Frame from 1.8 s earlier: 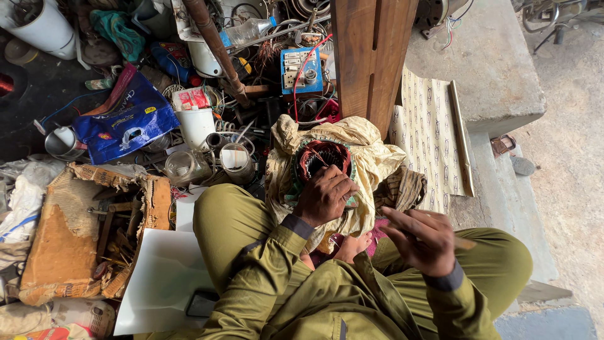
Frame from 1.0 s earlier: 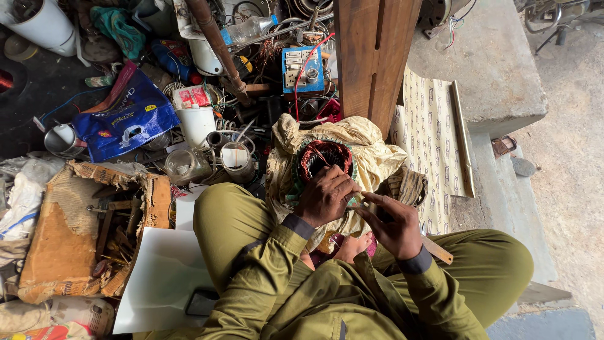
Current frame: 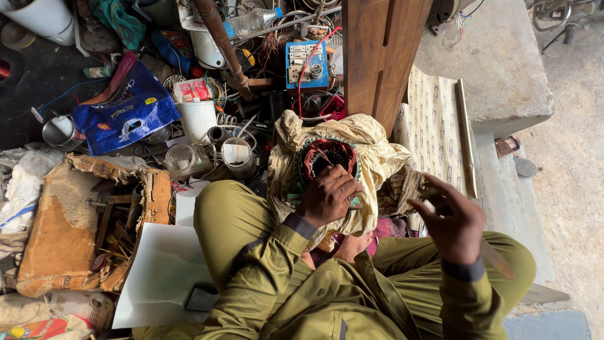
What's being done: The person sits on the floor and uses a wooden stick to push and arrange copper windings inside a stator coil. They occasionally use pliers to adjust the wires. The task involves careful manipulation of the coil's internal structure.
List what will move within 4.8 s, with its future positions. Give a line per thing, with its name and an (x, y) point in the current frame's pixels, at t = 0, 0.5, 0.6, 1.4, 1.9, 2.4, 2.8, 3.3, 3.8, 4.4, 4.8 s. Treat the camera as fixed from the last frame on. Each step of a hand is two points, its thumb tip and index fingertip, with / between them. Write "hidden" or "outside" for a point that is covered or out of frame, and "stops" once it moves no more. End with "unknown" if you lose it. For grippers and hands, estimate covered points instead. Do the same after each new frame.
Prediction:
flat brown stick-like blade: (472, 241) (437, 209) (441, 217) (427, 197) (442, 209) (414, 194) (447, 205) (437, 194) (440, 187) (445, 177) (448, 207)
right hand: (408, 207)/(423, 179) (368, 207)/(372, 189) (376, 215)/(380, 197) (368, 200)/(371, 173) (397, 215)/(404, 193) (364, 198)/(366, 175) (393, 219)/(400, 198) (374, 211)/(370, 189) (406, 214)/(406, 195) (363, 199)/(359, 187) (401, 257)/(393, 239)

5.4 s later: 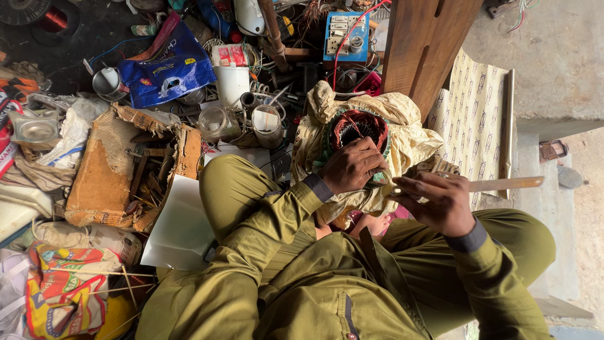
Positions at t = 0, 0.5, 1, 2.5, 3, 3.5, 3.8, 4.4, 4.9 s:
flat brown stick-like blade: (474, 186) (457, 183) (475, 188) (465, 182) (481, 206) (452, 179) (462, 178) (466, 202) (455, 191)
left hand: (375, 167)/(383, 166) (375, 167)/(382, 160) (374, 168)/(384, 167) (371, 169)/(379, 162) (382, 168)/(382, 163) (366, 167)/(380, 163) (373, 170)/(380, 164) (347, 171)/(360, 171) (358, 209)/(364, 200)
right hand: (394, 201)/(399, 183) (387, 185)/(392, 159) (396, 191)/(399, 181) (383, 178)/(387, 159) (397, 228)/(404, 213) (381, 188)/(379, 170) (388, 197)/(387, 177) (382, 242)/(376, 221) (364, 193)/(359, 174)

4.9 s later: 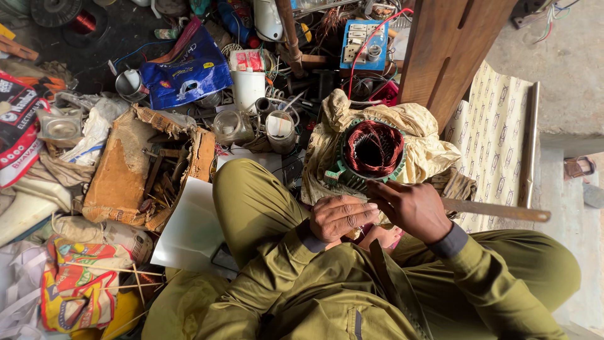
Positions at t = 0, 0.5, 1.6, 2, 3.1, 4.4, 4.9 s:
flat brown stick-like blade: (472, 208) (468, 201) (445, 207) (444, 210) (458, 194) (458, 195) (448, 203)
left hand: (369, 221)/(376, 212) (331, 178)/(331, 154) (359, 180)/(368, 176) (372, 181)/(369, 176) (359, 184)/(367, 174) (360, 184)/(365, 177) (369, 183)/(369, 180)
right hand: (376, 204)/(372, 185) (375, 201)/(379, 182) (363, 196)/(374, 184) (367, 210)/(378, 198) (374, 195)/(365, 172) (373, 195)/(371, 176) (375, 249)/(386, 223)

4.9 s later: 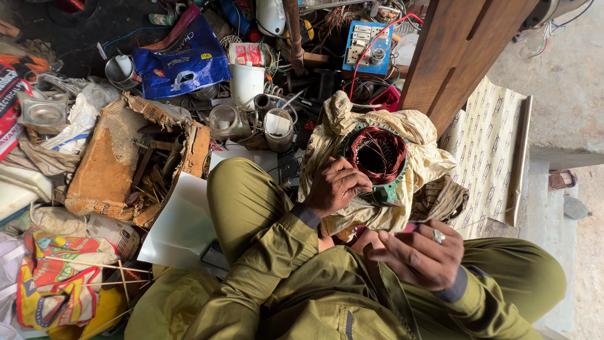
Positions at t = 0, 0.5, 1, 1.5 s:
flat brown stick-like blade: (443, 212) (434, 218) (452, 224) (452, 211)
right hand: (371, 255)/(384, 231) (361, 207)/(369, 187) (377, 239)/(391, 221) (377, 196)/(387, 172)

